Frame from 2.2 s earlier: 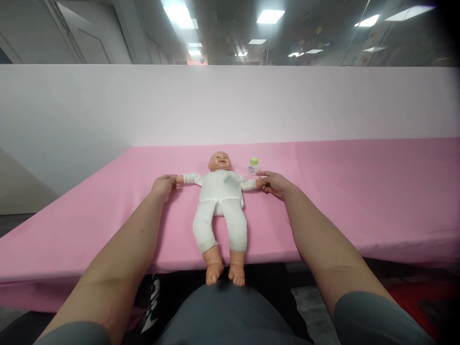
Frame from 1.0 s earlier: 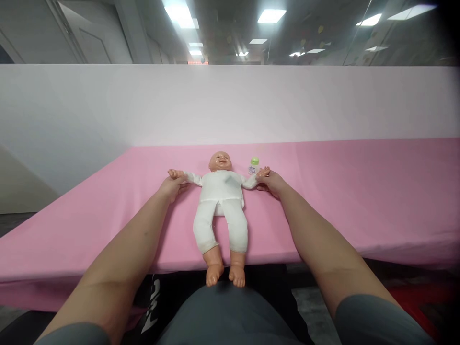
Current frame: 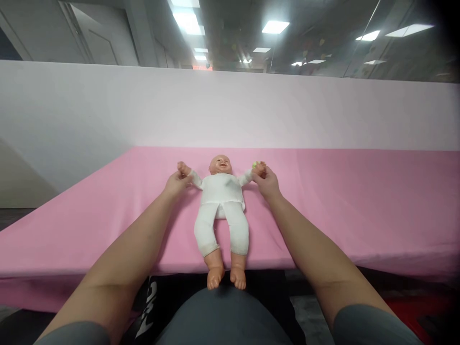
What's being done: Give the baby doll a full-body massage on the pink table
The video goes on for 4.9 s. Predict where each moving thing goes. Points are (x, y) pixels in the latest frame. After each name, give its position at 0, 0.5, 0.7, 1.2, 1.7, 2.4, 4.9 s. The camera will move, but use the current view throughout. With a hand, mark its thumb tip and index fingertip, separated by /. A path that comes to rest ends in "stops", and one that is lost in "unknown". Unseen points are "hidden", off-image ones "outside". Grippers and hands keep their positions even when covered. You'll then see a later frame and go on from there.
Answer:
left hand: (195, 178)/(192, 174) (186, 177)/(181, 177) (183, 180)/(179, 182) (189, 174)/(185, 175) (209, 192)/(216, 184) (179, 178)/(172, 175) (179, 179)/(174, 177)
right hand: (252, 174)/(254, 166) (260, 183)/(269, 176) (260, 182)/(269, 177) (256, 174)/(268, 164) (232, 193)/(225, 191) (262, 181)/(267, 178) unknown

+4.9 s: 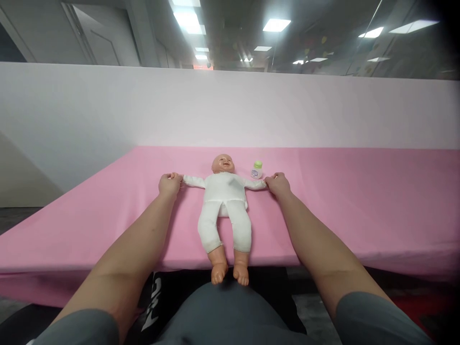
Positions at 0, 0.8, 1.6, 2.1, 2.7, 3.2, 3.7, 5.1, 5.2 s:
left hand: (182, 177)/(177, 176) (214, 188)/(216, 188) (182, 177)/(175, 178) (194, 172)/(189, 165) (215, 187)/(220, 181) (186, 172)/(183, 174) (186, 172)/(182, 173) (180, 180)/(176, 179) (180, 181)/(176, 180)

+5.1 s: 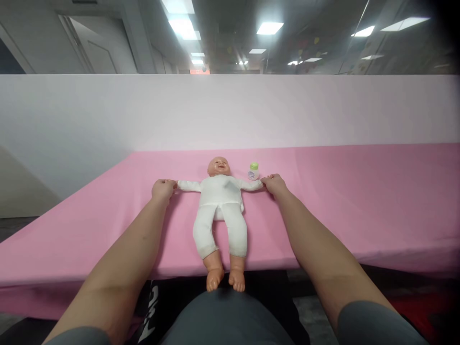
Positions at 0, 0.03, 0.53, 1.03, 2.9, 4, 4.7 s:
left hand: (176, 185)/(172, 184) (176, 186)/(172, 185) (185, 177)/(178, 172) (203, 194)/(210, 194) (183, 183)/(178, 182) (176, 181)/(167, 178) (197, 198)/(196, 190)
right hand: (261, 179)/(268, 176) (261, 181)/(268, 178) (256, 173)/(262, 164) (232, 192)/(227, 192) (258, 181)/(265, 177) (256, 181)/(266, 174) (256, 180)/(262, 176)

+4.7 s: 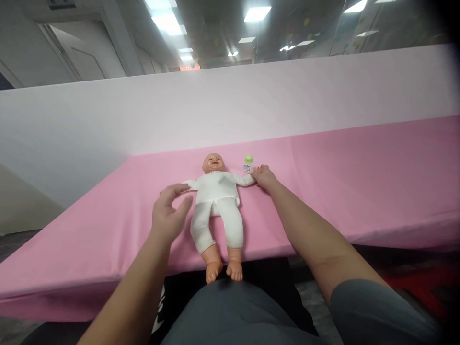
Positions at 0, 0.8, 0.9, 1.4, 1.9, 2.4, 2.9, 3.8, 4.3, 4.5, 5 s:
left hand: (190, 197)/(189, 189) (207, 260)/(209, 226) (204, 253)/(205, 221) (209, 197)/(207, 185) (210, 203)/(206, 184) (201, 229)/(192, 210) (193, 237)/(184, 217) (208, 189)/(203, 178) (193, 233)/(188, 212) (194, 248)/(190, 227) (196, 220)/(188, 202)
right hand: (251, 174)/(257, 169) (239, 172)/(246, 157) (235, 175)/(238, 161) (225, 186)/(216, 184) unknown

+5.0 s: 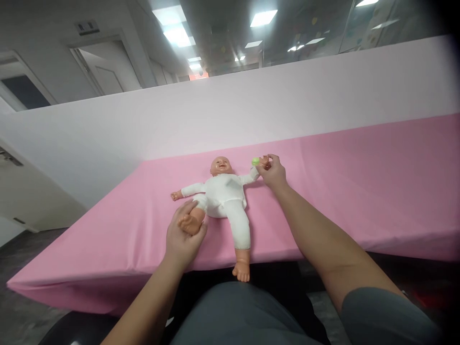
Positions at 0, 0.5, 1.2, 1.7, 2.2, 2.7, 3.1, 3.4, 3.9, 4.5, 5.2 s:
left hand: (205, 220)/(197, 203) (216, 187)/(212, 183) (208, 215)/(200, 199) (207, 244)/(203, 224) (213, 188)/(208, 180) (221, 190)/(215, 180) (218, 236)/(213, 216) (211, 257)/(210, 236) (212, 235)/(209, 216) (216, 190)/(212, 183) (211, 253)/(208, 232)
right hand: (258, 168)/(265, 158) (229, 187)/(228, 189) (258, 164)/(262, 160) (263, 176)/(272, 171) (234, 180)/(230, 175) (231, 182)/(228, 181) (263, 165)/(269, 156) (263, 177)/(271, 171) (260, 170)/(267, 159) (230, 189)/(225, 190) (263, 167)/(270, 159)

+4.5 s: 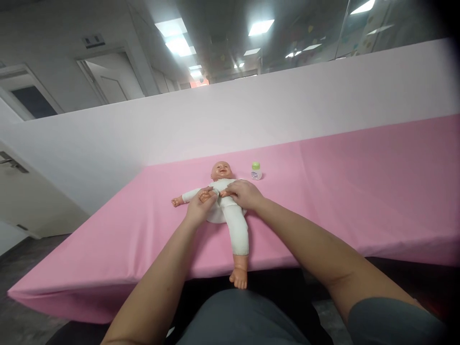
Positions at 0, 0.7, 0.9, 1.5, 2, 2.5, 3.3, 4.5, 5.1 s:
left hand: (216, 194)/(213, 187) (212, 260)/(209, 237) (207, 264)/(204, 242) (213, 204)/(208, 193) (220, 201)/(215, 190) (198, 259)/(195, 236) (207, 210)/(201, 196) (203, 274)/(200, 246) (195, 183)/(190, 174)
right hand: (231, 193)/(226, 194) (263, 171)/(271, 163) (263, 179)/(273, 174) (235, 183)/(233, 178) (232, 188)/(229, 186) (267, 175)/(275, 167) (237, 183)/(236, 179) (266, 180)/(272, 177) (253, 215)/(255, 196)

